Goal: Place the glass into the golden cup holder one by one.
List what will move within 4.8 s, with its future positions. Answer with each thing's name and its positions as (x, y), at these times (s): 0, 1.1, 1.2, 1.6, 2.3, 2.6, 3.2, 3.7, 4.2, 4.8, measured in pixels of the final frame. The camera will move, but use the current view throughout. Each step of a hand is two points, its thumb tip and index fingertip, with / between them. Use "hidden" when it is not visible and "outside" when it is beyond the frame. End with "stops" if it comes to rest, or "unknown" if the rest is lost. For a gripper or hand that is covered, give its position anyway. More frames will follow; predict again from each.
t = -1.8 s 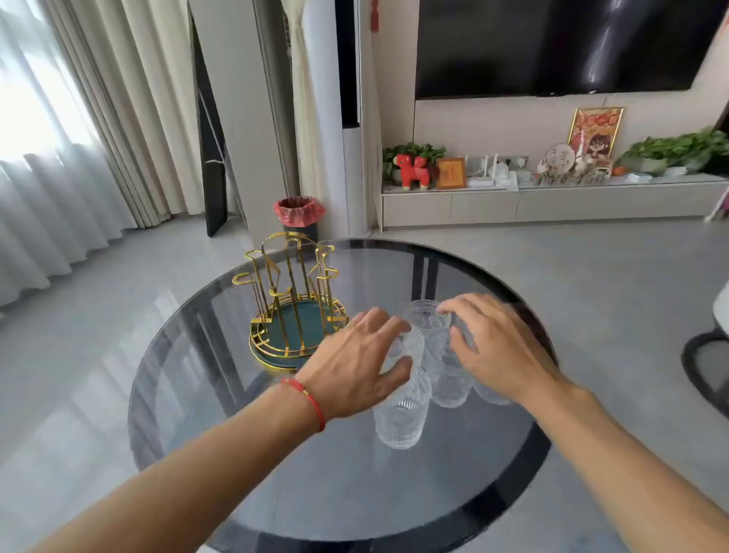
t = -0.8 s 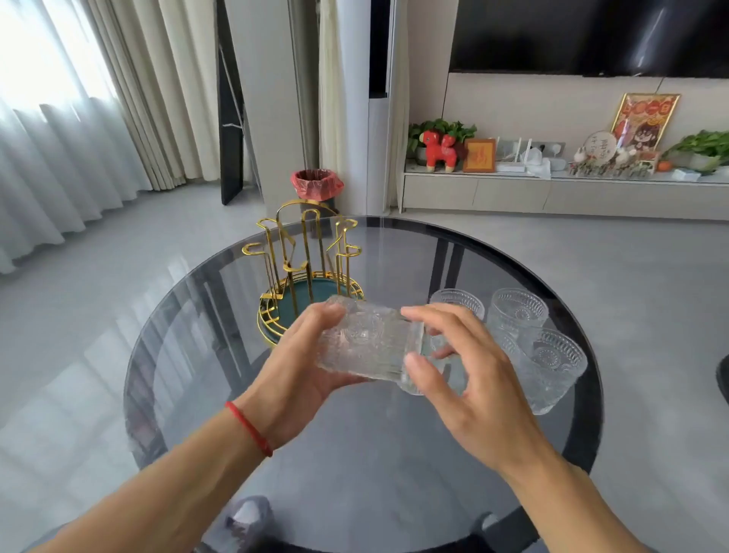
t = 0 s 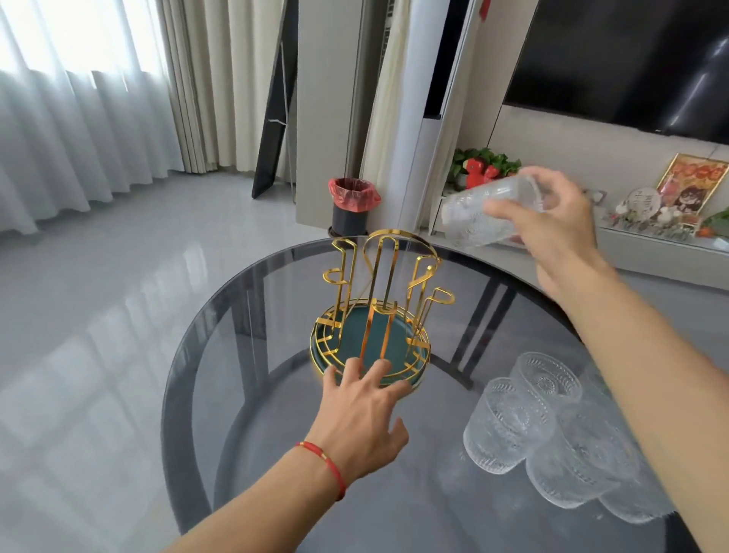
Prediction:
clear ribbed glass: (490, 212) (385, 266) stops
clear ribbed glass: (506, 425) (506, 425) (506, 425) (506, 425) (485, 425) (450, 398) (483, 384) (390, 184) (339, 233) (336, 271)
left hand: (403, 419)/(411, 380) (395, 415)/(408, 367) (395, 414)/(404, 370) (503, 440)/(481, 369) (519, 445)/(486, 358) (469, 387)/(435, 354) (383, 371)/(391, 356) (372, 407)/(379, 381) (374, 406)/(373, 382) (370, 396)/(373, 381)
right hand: (484, 205)/(514, 172) (401, 244)/(386, 222) (428, 237)/(415, 221) (531, 369)/(516, 358) (511, 391)/(503, 392) (489, 395)/(478, 374) (510, 382)/(506, 347) (401, 147)/(418, 134) (316, 211)/(342, 184) (325, 262)/(327, 224)

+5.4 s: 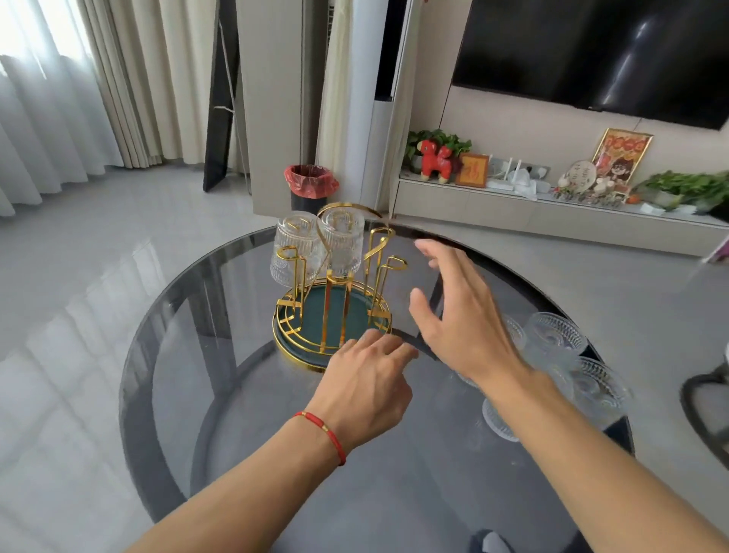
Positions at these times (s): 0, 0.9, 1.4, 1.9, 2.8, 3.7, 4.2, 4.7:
clear ribbed glass: (509, 413) (528, 401) (449, 387) (455, 337) (397, 223) (383, 258) stops
clear ribbed glass: (501, 345) (501, 345) (501, 345) (501, 345) (501, 345) (501, 345) (501, 345) (471, 346)
left hand: (399, 374)/(413, 350) (468, 422)/(472, 369) (477, 404)/(423, 338) (409, 386)/(390, 333) (369, 395)/(365, 359) (370, 384)/(363, 361) (400, 376)/(406, 342) (431, 390)/(421, 330)
right hand: (415, 290)/(419, 244) (502, 415)/(527, 349) (474, 376)/(466, 337) (473, 315)/(478, 306) (389, 218)/(410, 174) (406, 258)/(407, 222) (477, 341)/(500, 291) (455, 374)/(459, 297)

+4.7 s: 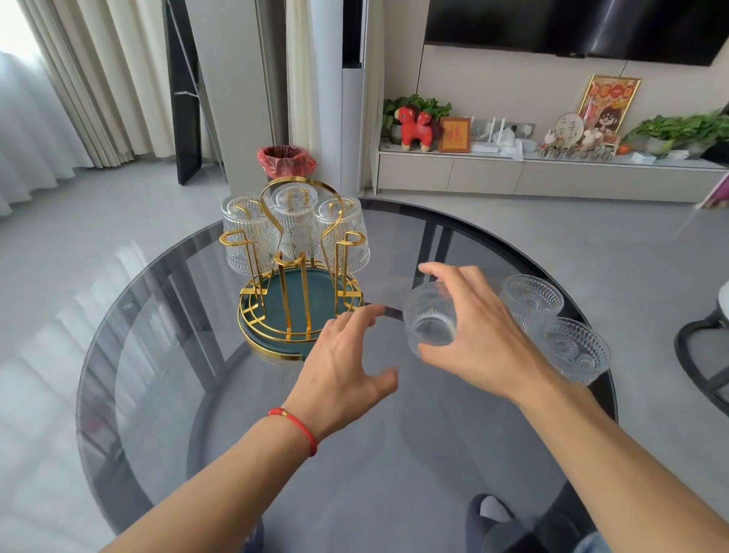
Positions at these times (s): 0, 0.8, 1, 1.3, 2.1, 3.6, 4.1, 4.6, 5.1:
clear ribbed glass: (433, 318) (373, 316) (364, 285) (255, 196) (238, 275) (244, 269) stops
clear ribbed glass: (567, 355) (567, 355) (567, 355) (567, 355) (567, 355) (565, 374) (408, 374) (400, 308) (349, 240)
left hand: (398, 367)/(384, 306) (357, 358)/(311, 292) (325, 384)/(321, 329) (329, 386)/(318, 346) (324, 385)/(314, 357) (463, 402)/(448, 344) (433, 395)/(385, 318) (356, 362)/(325, 299) (336, 384)/(325, 347)
right hand: (421, 348)/(419, 267) (390, 307)/(389, 295) (378, 281)/(388, 234) (240, 180)/(280, 118) (211, 256)/(253, 221) (556, 346)/(569, 329) (432, 342)/(412, 330) (415, 294)/(436, 282) (348, 215)/(392, 176)

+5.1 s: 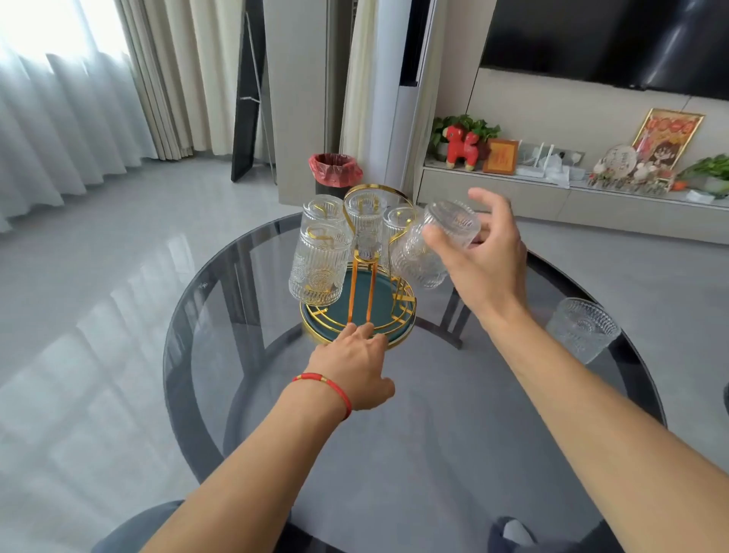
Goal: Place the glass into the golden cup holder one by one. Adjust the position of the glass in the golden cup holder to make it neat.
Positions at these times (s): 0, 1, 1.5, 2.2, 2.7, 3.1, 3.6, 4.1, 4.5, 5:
clear ribbed glass: (434, 245) (415, 277) (415, 277) (415, 277) (415, 277) (415, 277) (415, 277) (415, 277) (415, 277) (418, 271)
clear ribbed glass: (580, 331) (580, 331) (569, 335) (454, 353) (422, 271) (374, 258) (362, 287) stops
left hand: (390, 379)/(380, 344) (413, 332)/(425, 319) (444, 359)/(458, 343) (449, 335)/(424, 310) (363, 318)/(375, 320) (382, 383)/(370, 346) (376, 387)/(364, 363) (395, 382)/(391, 349) (409, 393)/(415, 350) (412, 388)/(407, 355)
right hand: (428, 224)/(468, 192) (489, 329)/(492, 291) (548, 331)/(606, 317) (457, 365)/(459, 298) (428, 279)/(447, 221) (355, 262)/(378, 202) (345, 276)/(363, 239) (447, 256)/(441, 240) (427, 282)/(419, 240) (423, 278)/(412, 247)

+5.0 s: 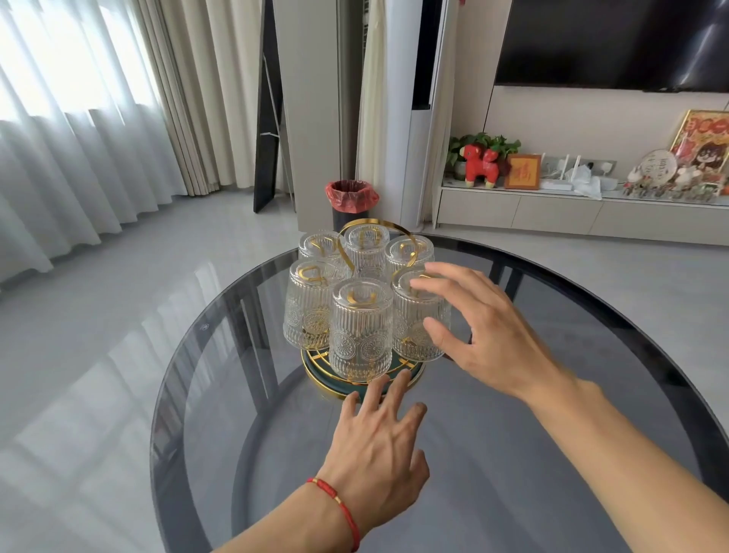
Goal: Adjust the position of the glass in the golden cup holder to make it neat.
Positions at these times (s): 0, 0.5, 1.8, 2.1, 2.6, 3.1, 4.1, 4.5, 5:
clear ribbed glass: (409, 253) (409, 253) (409, 253) (408, 259) (418, 256) (417, 257) (388, 261) stops
left hand: (422, 448)/(417, 405) (419, 450)/(413, 410) (411, 435)/(408, 414) stops
right hand: (428, 319)/(415, 284) (439, 316)/(427, 281) (431, 226)/(400, 241) (431, 217)/(397, 252) (435, 220)/(412, 249) (426, 215)/(406, 244) (356, 177)/(351, 238) (351, 181)/(358, 244) (353, 178)/(359, 232)

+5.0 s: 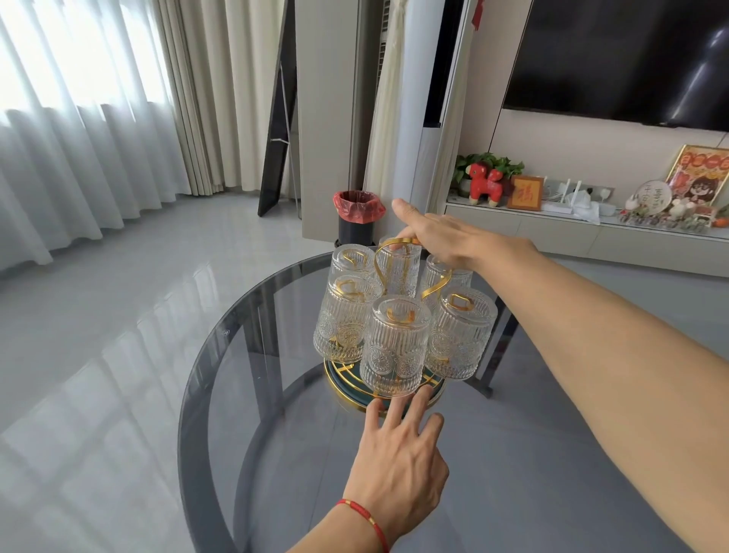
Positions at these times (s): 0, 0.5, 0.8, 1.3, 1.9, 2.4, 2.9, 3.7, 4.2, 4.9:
clear ribbed glass: (398, 267) (395, 272) (395, 269) (382, 267) stops
right hand: (394, 198)/(389, 248) (385, 204)/(382, 250) (395, 198)/(383, 246) (383, 233)/(366, 255) (358, 240)/(364, 257) (367, 224)/(352, 251) (361, 232)/(350, 257) (353, 309)/(358, 289) (336, 328)/(329, 287) (332, 327)/(331, 285)

